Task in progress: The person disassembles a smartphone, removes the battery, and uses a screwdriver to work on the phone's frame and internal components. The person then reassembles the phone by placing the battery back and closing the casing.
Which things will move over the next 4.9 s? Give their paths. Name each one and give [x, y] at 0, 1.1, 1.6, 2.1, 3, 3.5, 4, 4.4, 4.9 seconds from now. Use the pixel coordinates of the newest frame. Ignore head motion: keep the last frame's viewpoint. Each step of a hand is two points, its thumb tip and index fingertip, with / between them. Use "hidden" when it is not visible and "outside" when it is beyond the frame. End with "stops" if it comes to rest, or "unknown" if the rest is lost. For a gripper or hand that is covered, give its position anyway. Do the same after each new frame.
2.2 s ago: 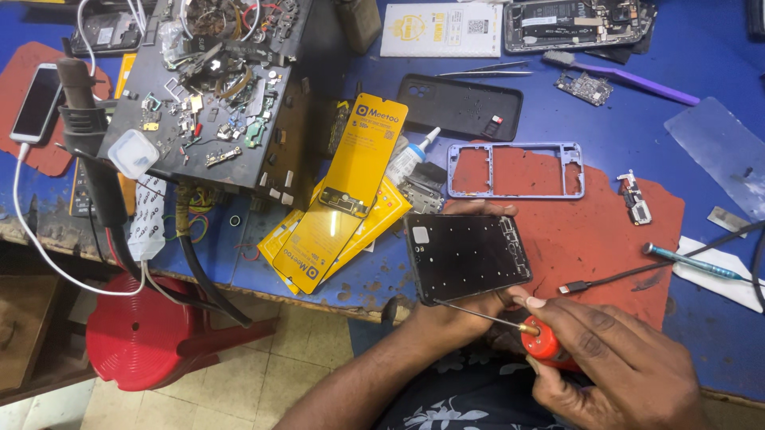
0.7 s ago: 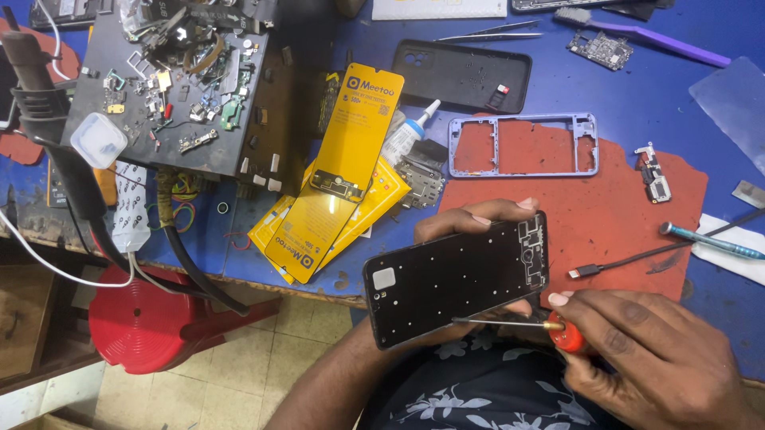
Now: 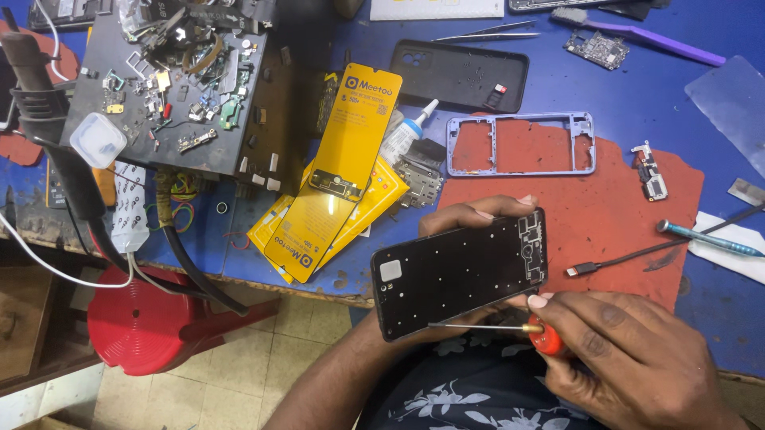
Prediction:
black phone chassis with white dots: [459, 275] [470, 270] [469, 269] [435, 231] [492, 219] [514, 242] [507, 216] [562, 205] [580, 228]
red electric screwdriver tool: [550, 339] [568, 333] [535, 333] [745, 231] outside outside stops
left hand: [529, 309]/[487, 225] [526, 320]/[502, 236] [523, 320]/[506, 237] [472, 308]/[476, 165] [471, 262]/[483, 245] [453, 246]/[533, 253] [485, 244]/[524, 221] [566, 249]/[484, 119] [572, 247]/[516, 127]
right hand: [556, 348]/[549, 302] [563, 332]/[555, 293] [521, 335]/[523, 287] [720, 209]/[749, 162] outside [666, 230]/[656, 213] [607, 258]/[625, 196] [583, 252]/[604, 224] [593, 272]/[624, 224]

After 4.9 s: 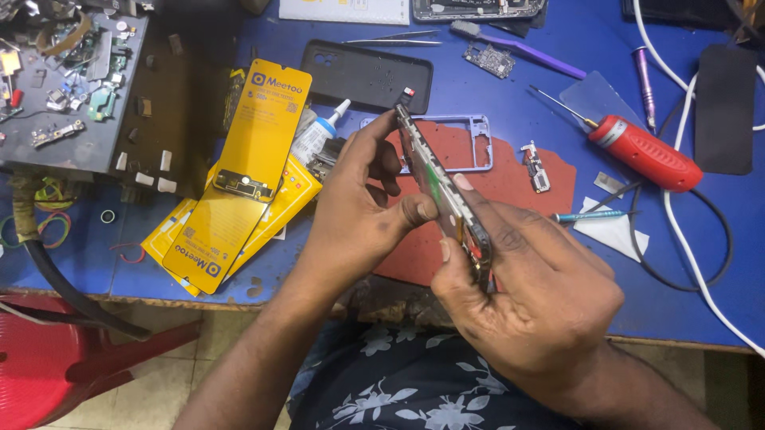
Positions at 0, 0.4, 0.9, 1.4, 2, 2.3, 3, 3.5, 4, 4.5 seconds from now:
black phone chassis with white dots: [443, 197] [427, 175] [437, 226] [408, 194] [408, 206] [451, 250] [445, 246] [433, 253] [432, 247] [432, 246]
left hand: [441, 216]/[397, 113] [407, 204]/[435, 164] [392, 228]/[415, 213] [389, 215]/[358, 128] [393, 219]/[436, 137] [442, 305]/[482, 227] [446, 313]/[470, 220] [451, 312]/[462, 235] [446, 308]/[458, 246] [451, 313]/[462, 245]
right hand: [449, 232]/[464, 182] [411, 266]/[417, 210] [480, 250]/[507, 218] [415, 271]/[444, 260] [438, 240]/[470, 164] [429, 265]/[437, 203] [418, 261]/[444, 211] [412, 275]/[422, 210] [409, 265]/[429, 208] [410, 265]/[431, 205]

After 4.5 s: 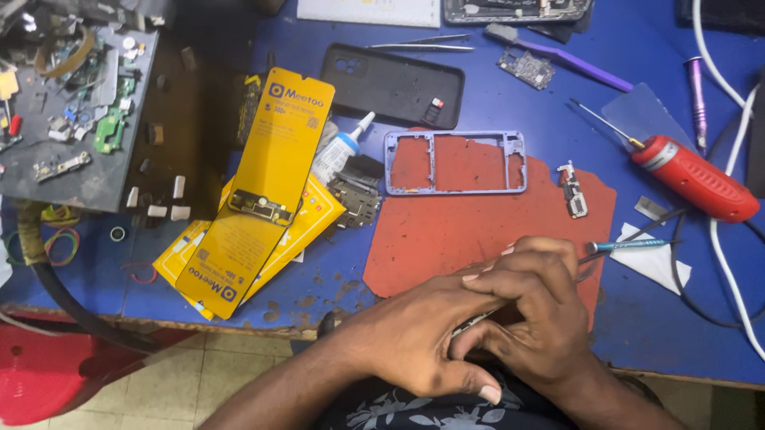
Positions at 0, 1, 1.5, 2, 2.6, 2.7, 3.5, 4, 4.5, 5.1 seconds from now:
black phone chassis with white dots: [473, 320] [480, 323] [479, 325] [486, 323] [477, 321] [480, 316] [488, 305] [485, 298] [484, 305] [479, 300]
left hand: [497, 405]/[506, 317] [497, 400]/[478, 340] [498, 400]/[520, 302] [495, 418]/[512, 313] [504, 420]/[514, 308] [505, 402]/[509, 312] [474, 291]/[506, 297] [469, 285]/[467, 322] [476, 295]/[486, 317] [471, 284]/[467, 320]
right hand: [448, 339]/[475, 276] [459, 338]/[481, 280] [485, 319]/[499, 274] [452, 353]/[483, 276] [439, 347]/[480, 275] [447, 342]/[483, 269] [452, 302]/[480, 264] [444, 318]/[475, 262] [451, 321]/[482, 269] [444, 314]/[478, 265]

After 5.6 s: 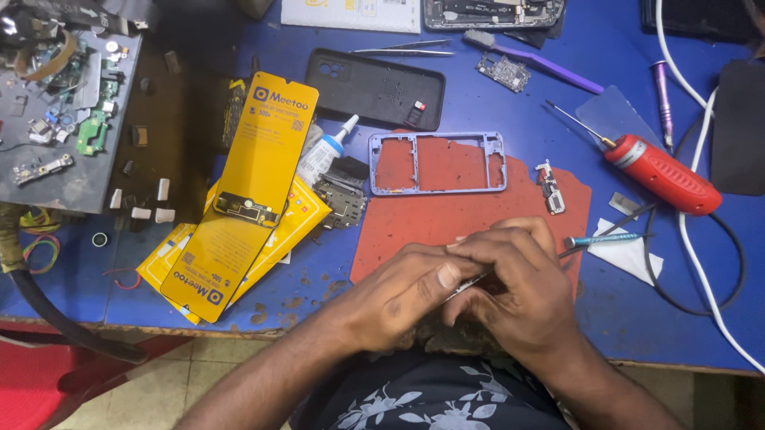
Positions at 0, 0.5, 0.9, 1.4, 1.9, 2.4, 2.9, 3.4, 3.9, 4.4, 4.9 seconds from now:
black phone chassis with white dots: [463, 288] [456, 291] [455, 285] [455, 289] [462, 287] [464, 285] [486, 272] [476, 279] [478, 255] [456, 258] [498, 306]
left hand: [454, 269]/[487, 277] [450, 263]/[488, 277] [447, 260]/[439, 307] [446, 264]/[480, 275] [453, 269]/[488, 277] [453, 269]/[485, 281] [455, 280]/[496, 237] [475, 282]/[507, 249] [388, 237]/[444, 200] [496, 312]/[422, 132] [510, 352]/[523, 289]
right hand: [435, 300]/[459, 245] [433, 303]/[459, 246] [418, 298]/[456, 249] [430, 303]/[453, 244] [432, 297]/[458, 251] [434, 299]/[460, 251] [464, 285]/[483, 215] [464, 279]/[483, 238] [514, 266]/[519, 251] [486, 287]/[475, 241] [487, 305]/[493, 253]

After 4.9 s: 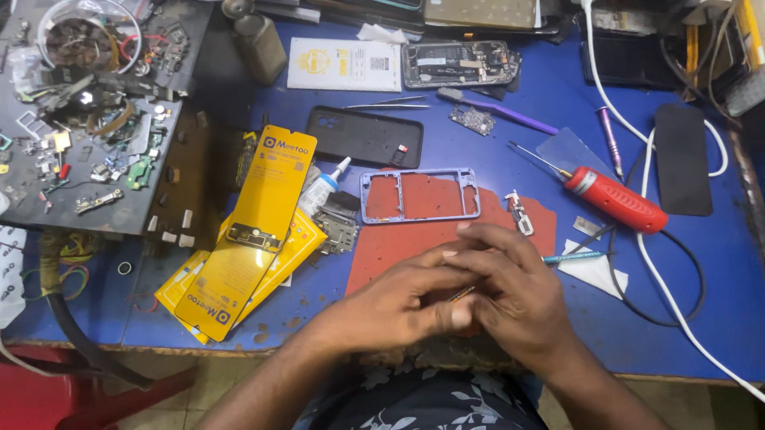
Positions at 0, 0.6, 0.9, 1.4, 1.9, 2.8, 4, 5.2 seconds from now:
black phone chassis with white dots: [460, 293] [442, 292] [441, 287] [439, 281] [435, 287] [422, 288] [426, 290] [439, 291]
left hand: [468, 326]/[484, 281] [443, 317]/[475, 277] [445, 300]/[472, 278] [428, 293]/[444, 269] [439, 306]/[437, 271] [408, 298]/[414, 270] [409, 302]/[415, 275] [419, 302]/[418, 277]
right hand: [452, 293]/[452, 247] [433, 287]/[453, 253] [426, 290]/[454, 253] [445, 279]/[450, 253] [451, 289]/[451, 272] [421, 291]/[430, 264] [423, 294]/[432, 268] [447, 296]/[446, 273]

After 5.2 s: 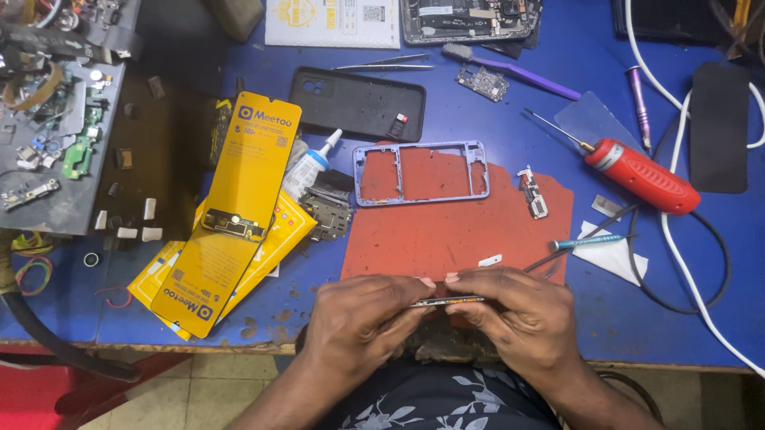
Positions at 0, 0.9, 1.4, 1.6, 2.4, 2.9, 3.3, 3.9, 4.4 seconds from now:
black phone chassis with white dots: [447, 301] [445, 293] [447, 294] [447, 301] [464, 270] [470, 313] [449, 285] [443, 266] [453, 271]
left hand: [424, 313]/[424, 287] [423, 303]/[419, 283] [423, 305]/[417, 285] [426, 310]/[421, 288] [439, 309]/[410, 225] [433, 298]/[425, 280] [423, 287]/[410, 262] [407, 275]/[393, 218] [403, 266]/[396, 241]
right hand: [455, 305]/[455, 280] [455, 296]/[455, 274] [455, 298]/[455, 276] [452, 305]/[455, 273] [498, 261]/[482, 212] [535, 299]/[466, 276] [462, 299]/[453, 269] [469, 283]/[467, 259] [471, 286]/[468, 258]

